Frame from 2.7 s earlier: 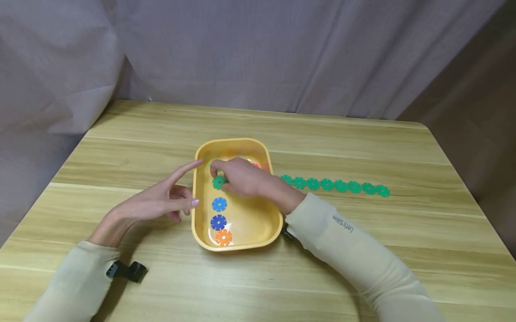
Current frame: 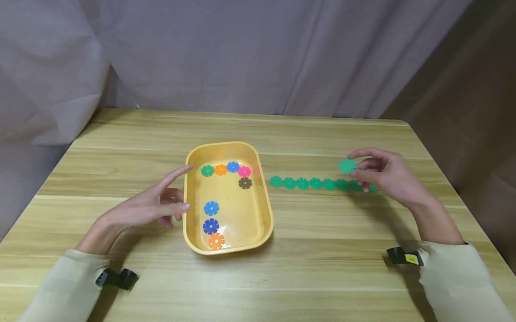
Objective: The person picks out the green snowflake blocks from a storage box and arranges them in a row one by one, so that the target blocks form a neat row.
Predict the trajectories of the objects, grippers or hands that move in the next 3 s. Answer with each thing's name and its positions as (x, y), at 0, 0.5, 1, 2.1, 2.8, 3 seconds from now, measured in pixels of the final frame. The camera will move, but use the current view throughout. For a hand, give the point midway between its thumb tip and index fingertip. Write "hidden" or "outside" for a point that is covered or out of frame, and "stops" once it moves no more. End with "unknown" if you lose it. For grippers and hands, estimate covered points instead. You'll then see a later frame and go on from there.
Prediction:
green snowflake block: hidden (383, 169) (387, 178) (385, 187) (386, 188) hidden

